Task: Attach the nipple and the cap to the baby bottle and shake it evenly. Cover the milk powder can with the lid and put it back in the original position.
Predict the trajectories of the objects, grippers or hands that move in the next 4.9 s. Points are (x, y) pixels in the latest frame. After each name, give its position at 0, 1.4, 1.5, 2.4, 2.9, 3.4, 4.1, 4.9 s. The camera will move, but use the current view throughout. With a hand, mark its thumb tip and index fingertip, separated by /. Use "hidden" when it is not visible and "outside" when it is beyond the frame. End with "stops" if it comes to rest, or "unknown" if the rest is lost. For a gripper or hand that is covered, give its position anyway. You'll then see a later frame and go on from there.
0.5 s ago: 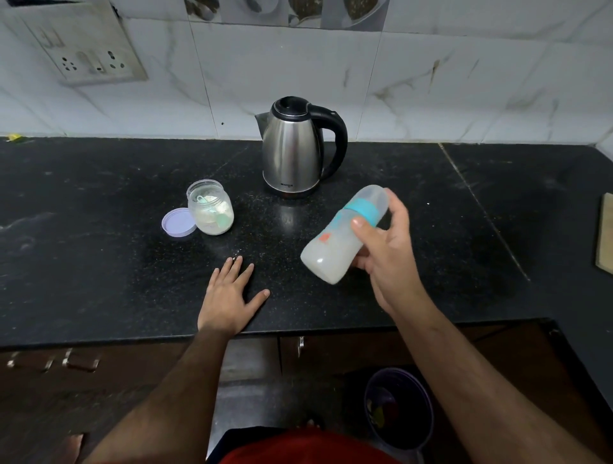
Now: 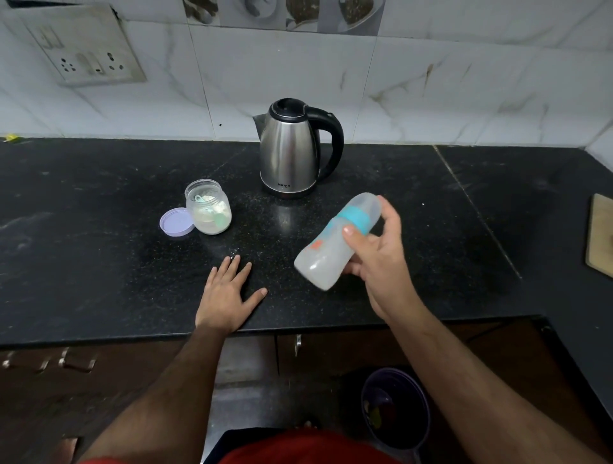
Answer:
baby bottle with blue collar: (336, 242) (322, 246) (318, 246) (309, 192) stops
clear milk powder jar: (209, 208) (209, 208) (209, 208) (209, 208) (209, 208) (209, 208) (209, 208) (213, 192)
left hand: (263, 287)/(247, 260) (303, 245)/(312, 239) (300, 246)/(309, 239) (295, 202)/(301, 188) (295, 202)/(300, 189) (277, 225)/(279, 214) (196, 227)/(180, 208) (211, 190)/(207, 174)
right hand: (344, 228)/(372, 196) (320, 251)/(328, 218) (316, 252)/(323, 219) (308, 202)/(311, 177) (307, 200)/(311, 175) (308, 218)/(317, 204) (234, 229)/(236, 204) (207, 225)/(222, 179)

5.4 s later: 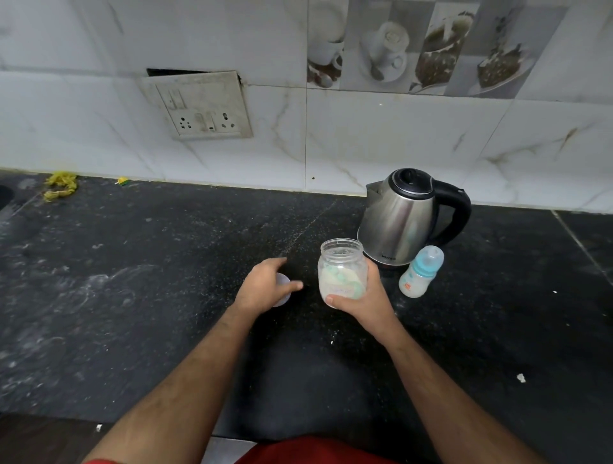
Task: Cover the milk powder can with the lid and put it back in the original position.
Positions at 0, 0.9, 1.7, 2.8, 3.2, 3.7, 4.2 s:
clear milk powder jar: (342, 274) (346, 276) (341, 289) (343, 286) (346, 297) (353, 290) (362, 306)
lavender round lid: (276, 290) (313, 222) (336, 250) (341, 248) (350, 257) (354, 253) (365, 285)
left hand: (302, 284)/(283, 259) (307, 209)/(306, 216) (346, 239)/(366, 242) (361, 248)/(354, 230) (367, 262)/(367, 243) (358, 246)/(346, 226) (357, 313)/(355, 276)
right hand: (326, 303)/(351, 260) (332, 305)/(354, 261) (326, 313)/(344, 270) (327, 311)/(349, 262) (335, 322)/(347, 275) (341, 316)/(361, 265) (350, 323)/(374, 285)

